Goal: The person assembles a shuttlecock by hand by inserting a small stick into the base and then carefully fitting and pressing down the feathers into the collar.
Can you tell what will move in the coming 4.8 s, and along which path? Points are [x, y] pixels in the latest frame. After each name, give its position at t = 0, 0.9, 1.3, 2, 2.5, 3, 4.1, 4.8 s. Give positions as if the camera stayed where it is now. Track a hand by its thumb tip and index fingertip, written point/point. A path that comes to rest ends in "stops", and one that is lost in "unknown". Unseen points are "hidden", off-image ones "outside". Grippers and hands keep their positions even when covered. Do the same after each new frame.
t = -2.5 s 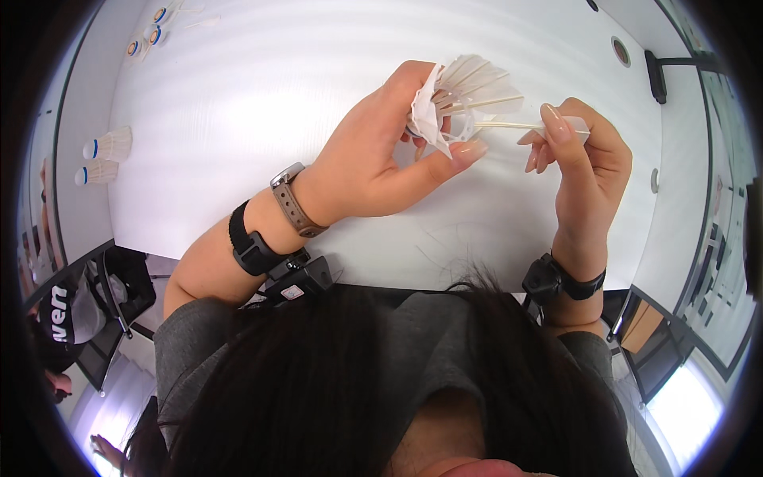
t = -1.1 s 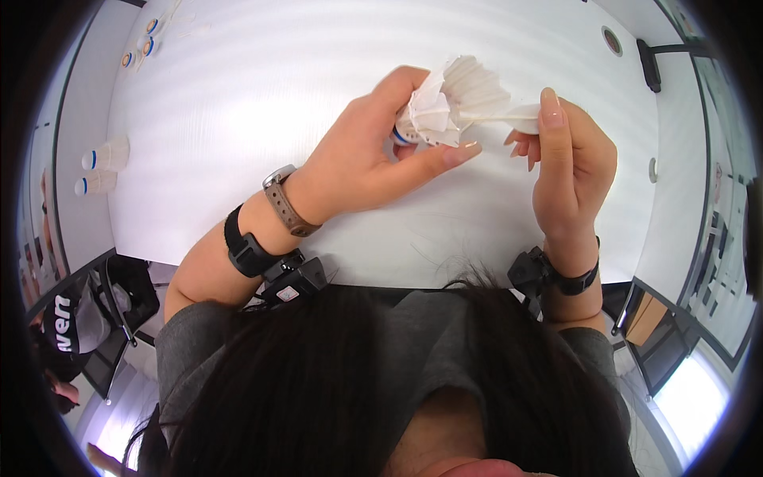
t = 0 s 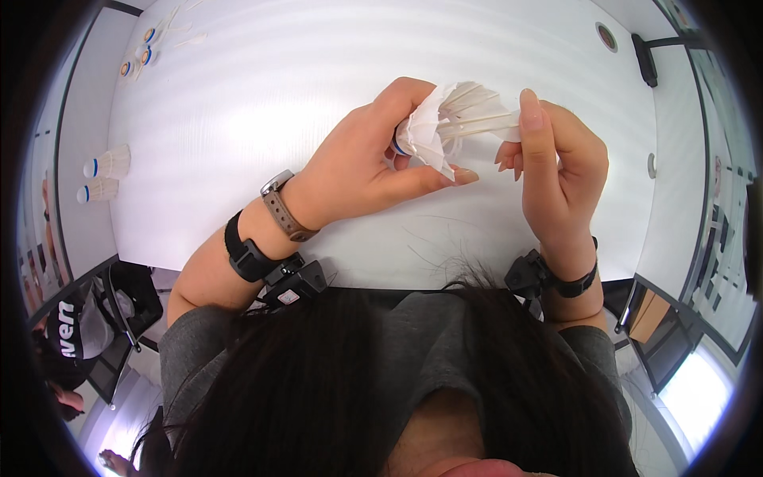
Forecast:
white feather shuttlecock: [444, 125] [444, 128] [438, 128] [435, 134] [434, 133] [436, 123] [438, 129] [433, 141]
single white feather: [492, 124] [489, 131] [479, 130] [474, 135] [472, 131] [472, 125] [482, 125] [470, 134]
left hand: [452, 182]/[442, 105] [449, 179]/[443, 104] [451, 180]/[441, 109] [446, 180]/[438, 111] [446, 178]/[441, 110] [438, 170]/[434, 106] [441, 170]/[435, 109] [448, 176]/[438, 116]
right hand: [518, 108]/[511, 147] [512, 120]/[504, 150] [501, 126]/[496, 149] [493, 134]/[497, 157] [491, 131]/[487, 147] [492, 116]/[486, 144] [462, 134]/[480, 145] [454, 140]/[471, 153]

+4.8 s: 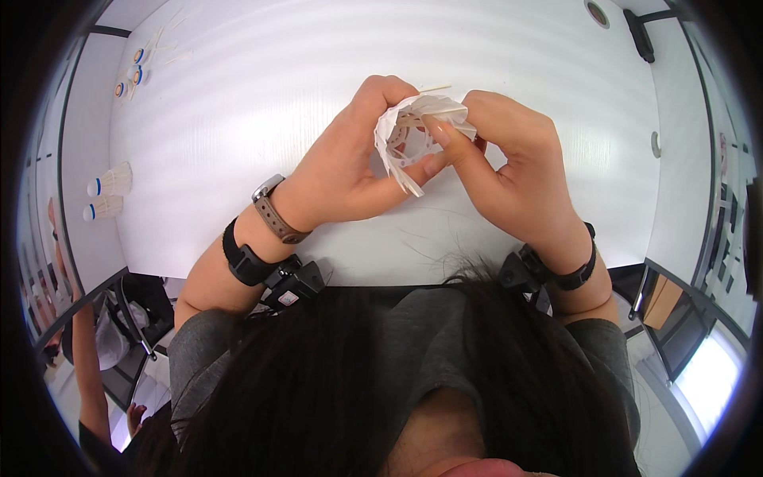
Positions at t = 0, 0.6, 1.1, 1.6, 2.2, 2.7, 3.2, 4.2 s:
white feather shuttlecock: [420, 135] [419, 133] [418, 106] [419, 101] [417, 99] [417, 98] [419, 99] [426, 115]
single white feather: [457, 124] [452, 125] [455, 100] hidden hidden hidden hidden hidden
left hand: [438, 169]/[423, 109] [429, 169]/[427, 106] [421, 145]/[415, 90] [422, 139]/[409, 89] [425, 136]/[405, 86] [422, 134]/[402, 80] [425, 138]/[405, 85] [427, 145]/[407, 92]
right hand: [440, 132]/[459, 143] [436, 131]/[453, 138] [447, 104]/[457, 117] [454, 109]/[462, 49] [461, 98]/[452, 60] [467, 94]/[450, 63] [466, 105]/[457, 60] [456, 114]/[447, 67]

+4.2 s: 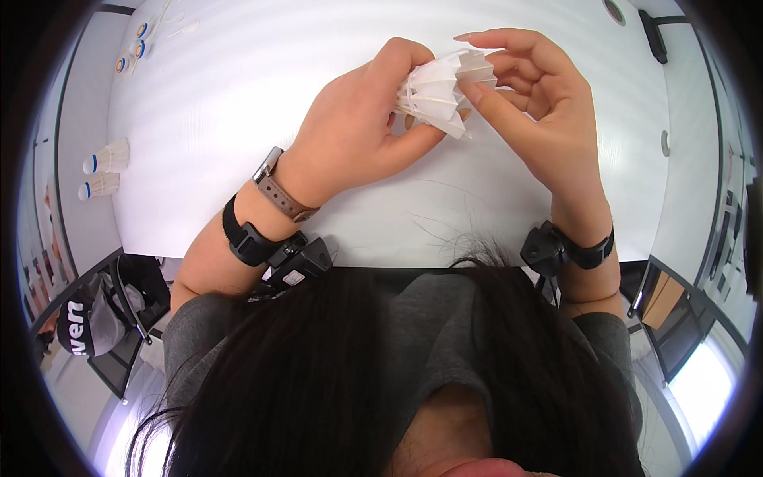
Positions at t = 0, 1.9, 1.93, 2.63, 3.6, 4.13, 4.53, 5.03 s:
white feather shuttlecock: [444, 91] [451, 103] [451, 103] [457, 106] [453, 103] [459, 82] [393, 6] [260, 1]
left hand: [443, 122]/[425, 66] [448, 127]/[432, 73] [448, 127]/[432, 73] [453, 129]/[436, 79] [441, 126]/[433, 83] [452, 108]/[437, 64] [433, 39]/[381, 14] outside
right hand: [476, 91]/[469, 43] [492, 98]/[480, 59] [488, 97]/[478, 59] [501, 96]/[492, 65] [474, 94]/[479, 102] [488, 71]/[499, 88] outside/[495, 16] outside

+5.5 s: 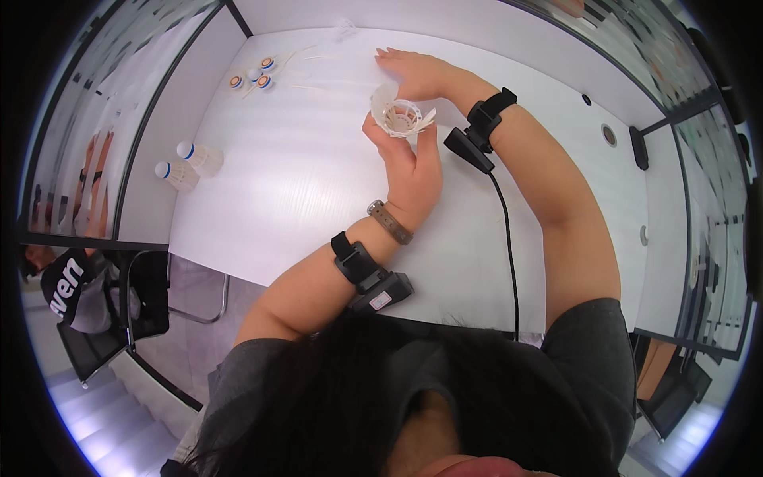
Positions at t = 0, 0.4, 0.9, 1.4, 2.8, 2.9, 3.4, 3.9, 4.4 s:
white feather shuttlecock: [399, 112] [404, 120] [441, 136] [458, 158] [468, 167] [471, 165] [479, 168] stops
single white feather: [508, 214] [508, 214] [508, 214] [508, 214] [508, 214] [508, 214] [512, 219] [508, 213] [515, 200]
small bunch of white feathers: hidden hidden [484, 187] [496, 207] stops
left hand: [428, 123]/[386, 100] [436, 135]/[400, 107] [463, 154]/[434, 122] [474, 178]/[463, 139] [478, 192]/[475, 155] [479, 191]/[475, 157] [481, 194]/[478, 170] [482, 189]/[479, 167] [483, 188]/[476, 168]
right hand: [392, 99]/[379, 59] [450, 136]/[449, 89] [488, 249]/[488, 196] [485, 262]/[471, 222] [492, 260]/[488, 228] [498, 258]/[494, 229] [531, 230]/[523, 216] [513, 224]/[528, 218] [513, 216]/[527, 217]

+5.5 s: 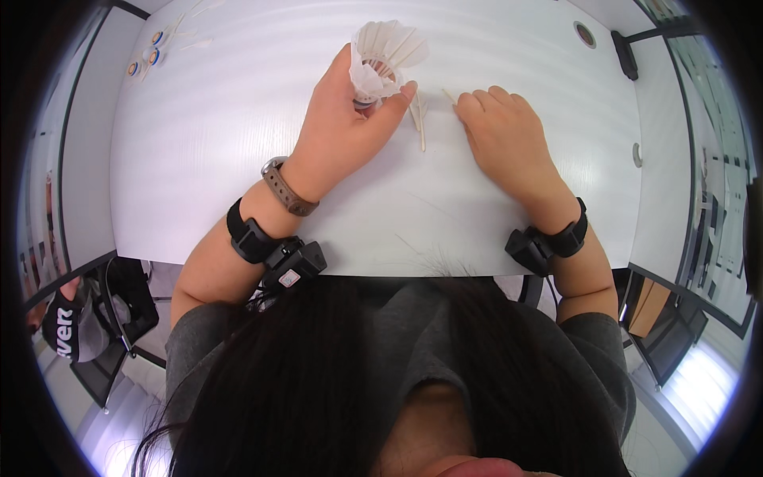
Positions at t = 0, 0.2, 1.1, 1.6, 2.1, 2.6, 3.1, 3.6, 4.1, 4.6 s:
white feather shuttlecock: [384, 64] [391, 68] [418, 152] [416, 137] [423, 109] [431, 112] [429, 118] [427, 128] [430, 133] [424, 127]
single white feather: [452, 99] [456, 101] [488, 155] [489, 128] [513, 120] [491, 129] [484, 129] [478, 131] [472, 131] [469, 128]
left hand: [407, 93]/[396, 67] [416, 96]/[402, 69] [427, 164]/[436, 142] [422, 152]/[426, 128] [440, 161]/[438, 110] [432, 146]/[438, 96] [432, 147]/[439, 94] [431, 151]/[437, 102] [432, 161]/[444, 110] [439, 160]/[433, 111]
right hand: [475, 118]/[471, 118] [471, 116]/[475, 120] [477, 127]/[505, 171] [512, 93]/[487, 145] [510, 106]/[496, 136] [500, 127]/[484, 150] [482, 133]/[487, 138] [479, 137]/[489, 154] [474, 139]/[482, 156] [476, 129]/[479, 154]

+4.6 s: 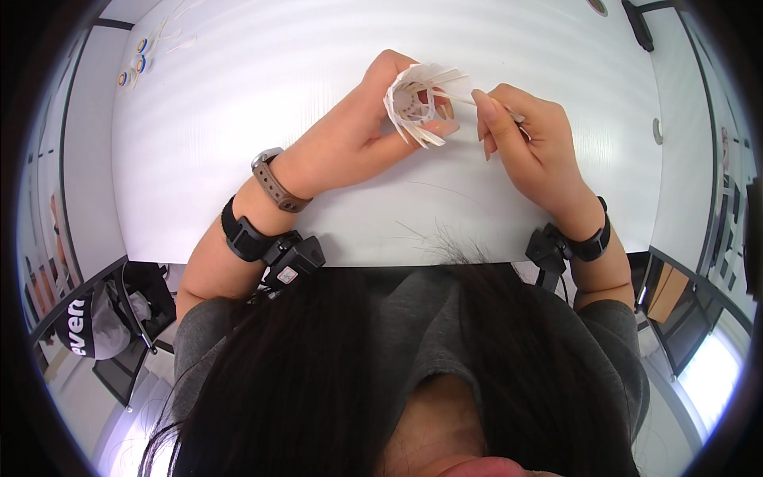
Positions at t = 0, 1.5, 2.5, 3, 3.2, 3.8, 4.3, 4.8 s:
white feather shuttlecock: [422, 104] [427, 110] [437, 111] [431, 118] [436, 117] [434, 104] [437, 112] [439, 117]
left hand: [440, 140]/[431, 86] [444, 152]/[436, 95] [442, 156]/[432, 98] [446, 164]/[437, 100] [440, 166]/[440, 105] [447, 160]/[451, 96] [444, 167]/[444, 103] [438, 164]/[447, 97]
right hand: [479, 103]/[485, 131] [477, 84]/[484, 131] [489, 93]/[485, 130] [487, 105]/[489, 112] [487, 100]/[486, 108] [489, 93]/[485, 115] [494, 81]/[486, 120] [490, 102]/[486, 114]

